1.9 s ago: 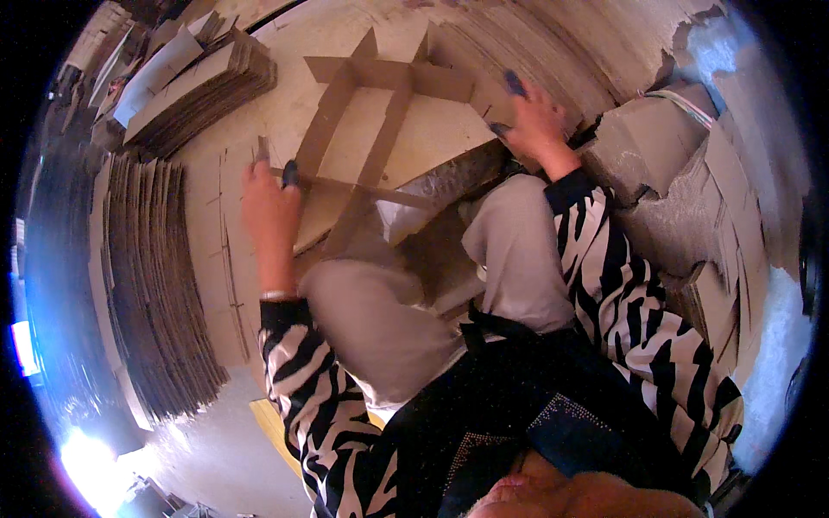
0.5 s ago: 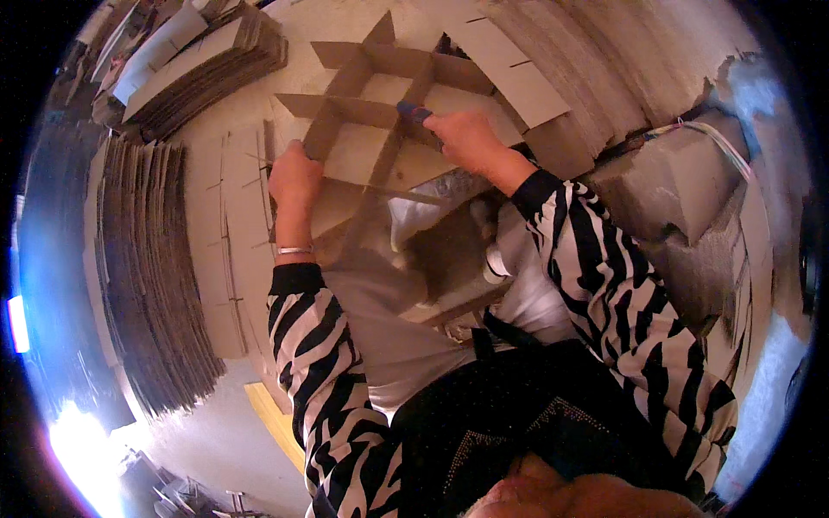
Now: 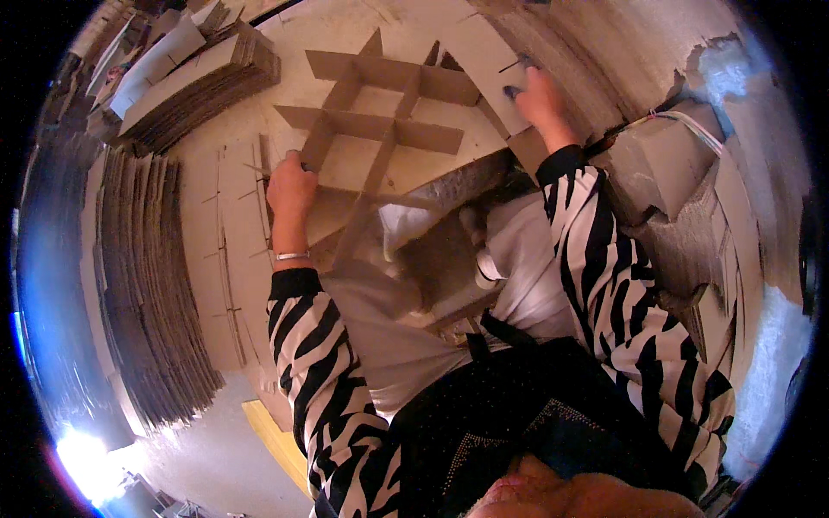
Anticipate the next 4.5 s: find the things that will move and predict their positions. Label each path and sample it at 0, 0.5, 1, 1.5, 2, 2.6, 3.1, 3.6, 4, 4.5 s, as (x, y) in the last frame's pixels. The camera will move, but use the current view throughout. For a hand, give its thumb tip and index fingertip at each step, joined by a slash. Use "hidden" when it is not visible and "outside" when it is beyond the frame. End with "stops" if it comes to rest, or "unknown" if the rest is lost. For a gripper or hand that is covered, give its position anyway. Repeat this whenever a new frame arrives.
cardboard divider grid: (352, 155) (369, 146) (139, 199) (89, 277) (96, 279) hidden hidden hidden hidden hidden
short slotted cardboard strip: (492, 71) (362, 74) hidden hidden hidden hidden hidden hidden hidden hidden
short slotted cardboard strip: hidden hidden (497, 81) (371, 109) (351, 118) (307, 149) (320, 128) (310, 144) (310, 110) (342, 112)
long slotted cardboard strip: hidden hidden (197, 275) (197, 275) (256, 241) (338, 218) (350, 209) (352, 214) (355, 200) (354, 205)
left hand: (299, 171)/(291, 159) (373, 179)/(350, 161) (149, 256)/(136, 222) (114, 312)/(99, 293) (281, 231)/(268, 224) (317, 189)/(330, 184) (341, 176)/(344, 178) (336, 170)/(333, 171) (338, 174)/(339, 171) (340, 174)/(341, 174)
right hand: (510, 88)/(521, 68) (414, 90)/(408, 95) (434, 83)/(430, 74) (442, 126)/(431, 112) (427, 144)/(414, 134) (394, 172)/(378, 165) (408, 146)/(397, 136) (397, 189)/(387, 165) (408, 142)/(400, 132) (412, 137)/(398, 127)

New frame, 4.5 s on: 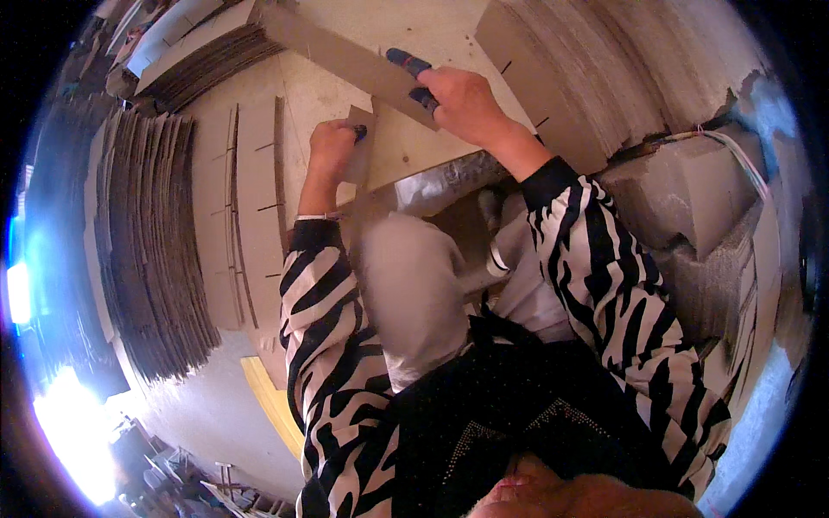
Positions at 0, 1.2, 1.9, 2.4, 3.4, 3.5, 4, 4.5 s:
short slotted cardboard strip: (356, 67) (351, 94) (329, 109) (377, 84) (403, 75) (403, 74) (387, 74) (390, 78)
long slotted cardboard strip: (359, 168) (370, 166) (368, 173) (378, 164) (392, 163) (391, 162) (389, 167) (385, 154)
long slotted cardboard strip: (259, 207) (269, 199) (320, 175) (314, 168) (320, 167) (318, 166) (317, 167) (318, 155)
bunch of long slotted cardboard strips: (220, 211) (220, 211) (220, 211) (220, 211) (231, 204) (215, 201) (223, 211) (246, 202)
left hand: (357, 133)/(358, 133) (288, 190)/(281, 184) (302, 155)/(302, 147) (266, 192)/(253, 187) (243, 244)/(215, 240) (215, 230)/(191, 225) (217, 240)/(204, 235) (244, 216)/(226, 212)
right hand: (435, 100)/(420, 88) (429, 125)/(410, 110) (417, 132)/(399, 123) (444, 115)/(422, 100) (454, 110)/(436, 93) (462, 104)/(445, 88) (459, 105)/(441, 85) (468, 101)/(457, 77)

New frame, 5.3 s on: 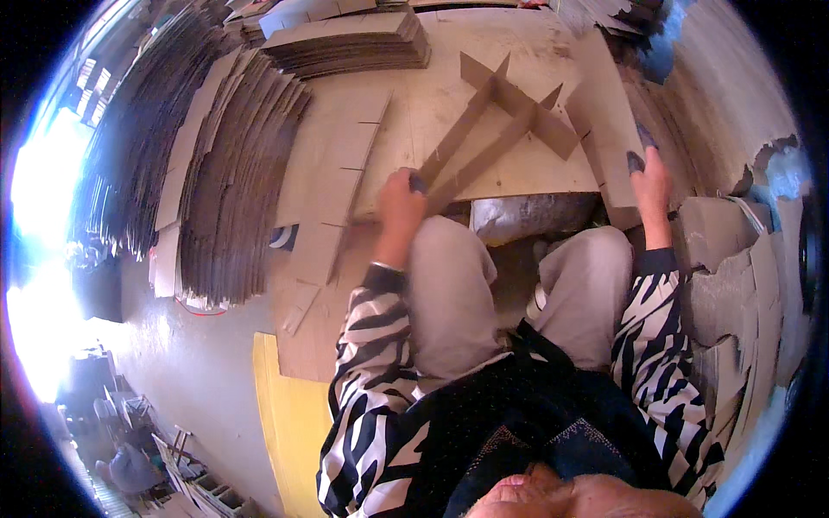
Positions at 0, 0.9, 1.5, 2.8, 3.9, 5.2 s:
short slotted cardboard strip: (518, 104) (527, 108) (539, 104) (535, 104) (536, 104) hidden
long slotted cardboard strip: (482, 161) (475, 181) (494, 168) (504, 167) (498, 171) hidden
long slotted cardboard strip: (449, 140) (426, 151) (434, 135) (450, 133) (451, 136) hidden
short slotted cardboard strip: (609, 123) (456, 156) (457, 155) (467, 184) (478, 198) hidden
short slotted cardboard strip: hidden hidden hidden (619, 156) (495, 123) hidden
left hand: (408, 190)/(404, 177) (403, 180)/(399, 165) (453, 207)/(452, 197) (397, 175)/(395, 162) (428, 153)/(426, 148) (290, 172)/(286, 144)
right hand: (632, 168)/(632, 151) (503, 179)/(494, 169) (513, 213)/(504, 203) (551, 188)/(553, 172) (542, 152)/(528, 135) (568, 123)/(562, 118)

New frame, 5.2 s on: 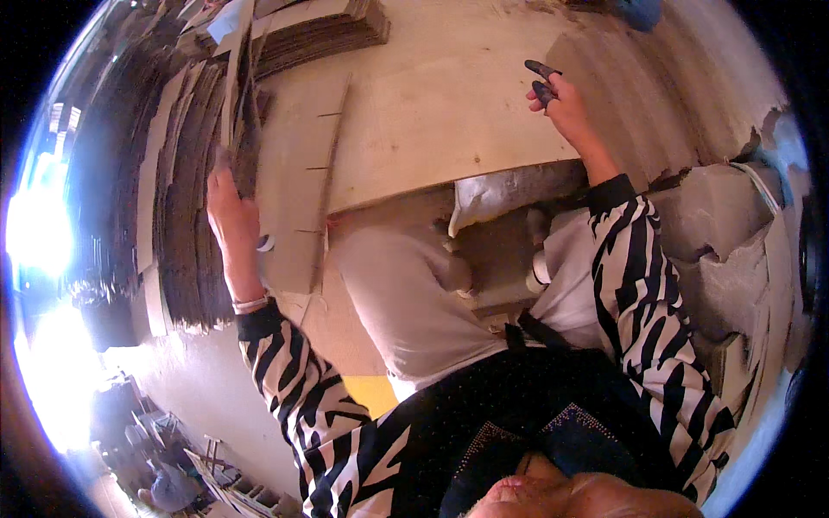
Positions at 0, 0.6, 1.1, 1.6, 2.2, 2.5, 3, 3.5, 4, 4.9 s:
bunch of long slotted cardboard strips: (304, 181) (304, 181) (315, 197) (308, 195) (308, 195) (308, 195) (308, 195) hidden hidden hidden
short slotted cardboard strip: hidden (585, 111) (585, 111) (579, 110) (577, 110) (578, 92) (467, 95) (402, 71) (433, 97) (407, 92)
long slotted cardboard strip: hidden hidden hidden hidden hidden hidden (306, 169) (391, 158) (436, 160) (434, 170)
long slotted cardboard strip: hidden hidden hidden hidden hidden hidden hidden (316, 174) (316, 174) (334, 152)
left hand: (242, 194)/(232, 166) (262, 296)/(253, 288) (306, 290)/(302, 283) (291, 322)/(307, 313) (277, 323)/(281, 316) (276, 346)/(277, 340) (333, 149)/(319, 145) (382, 160)/(383, 159) (434, 153)/(437, 155) (337, 142)/(335, 139)
right hand: (540, 91)/(532, 85) (629, 128)/(625, 113) (621, 157)/(630, 135) (625, 154)/(630, 133) (626, 140)/(632, 131) (627, 133)/(628, 115) (524, 143)/(516, 133) (481, 130)/(471, 121) (493, 141)/(487, 129) (483, 137)/(471, 125)

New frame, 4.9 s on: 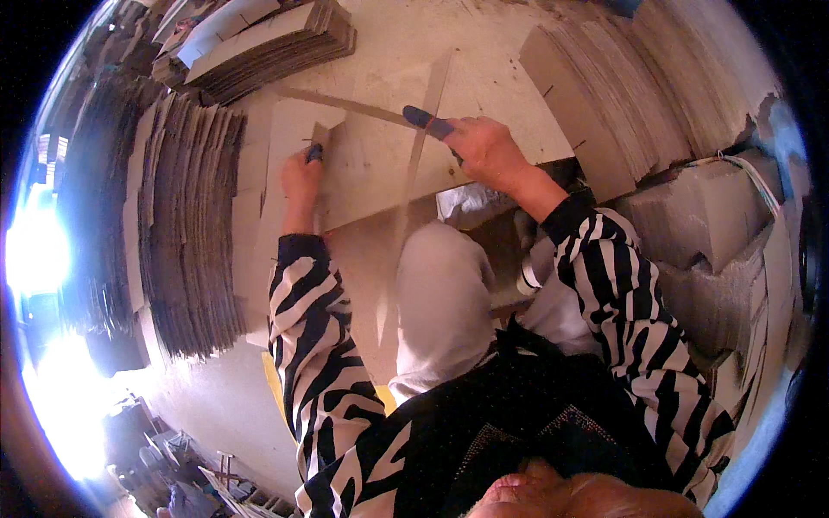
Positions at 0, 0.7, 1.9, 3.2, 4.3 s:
short slotted cardboard strip: (369, 111) (443, 88) (472, 76) (496, 73) (452, 72)
long slotted cardboard strip: (408, 188) (441, 159) (428, 188) (443, 163) (438, 154)
long slotted cardboard strip: (308, 175) (406, 143) (365, 175) (389, 145) (375, 127)
short slotted cardboard strip: hidden (578, 112) (406, 146) (404, 140) (403, 178)
left hand: (314, 160)/(312, 157) (360, 152)/(351, 134) (357, 180)/(351, 176) (404, 201)/(404, 193) (326, 183)/(312, 171)
right hand: (457, 148)/(443, 136) (500, 121)/(491, 108) (466, 156)/(452, 137) (465, 185)/(452, 174) (508, 156)/(511, 129)

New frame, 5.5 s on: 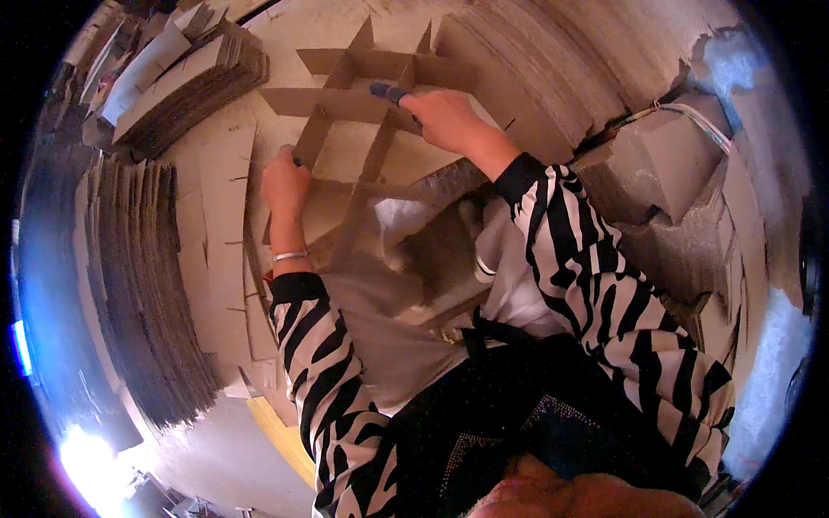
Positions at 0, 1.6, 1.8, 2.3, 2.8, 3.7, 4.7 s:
short slotted cardboard strip: hidden (490, 63) (373, 86) (306, 106) (310, 139) (285, 156) (400, 95)
long slotted cardboard strip: hidden (227, 235) (238, 238) (257, 221) (357, 190) (336, 206) (374, 177)
long slotted cardboard strip: hidden hidden hidden (223, 266) (223, 266) (277, 203) (326, 167)
left hand: (292, 168)/(289, 155) (212, 261)/(198, 254) (244, 206)/(230, 207) (260, 202)/(258, 203) (337, 179)/(341, 172) (260, 198)/(261, 195) (243, 230)/(214, 224)
right hand: (419, 127)/(401, 112) (542, 111)/(538, 94) (459, 121)/(444, 104) (395, 142)/(385, 136) (401, 165)/(386, 153) (372, 180)/(354, 175) (519, 112)/(526, 88)

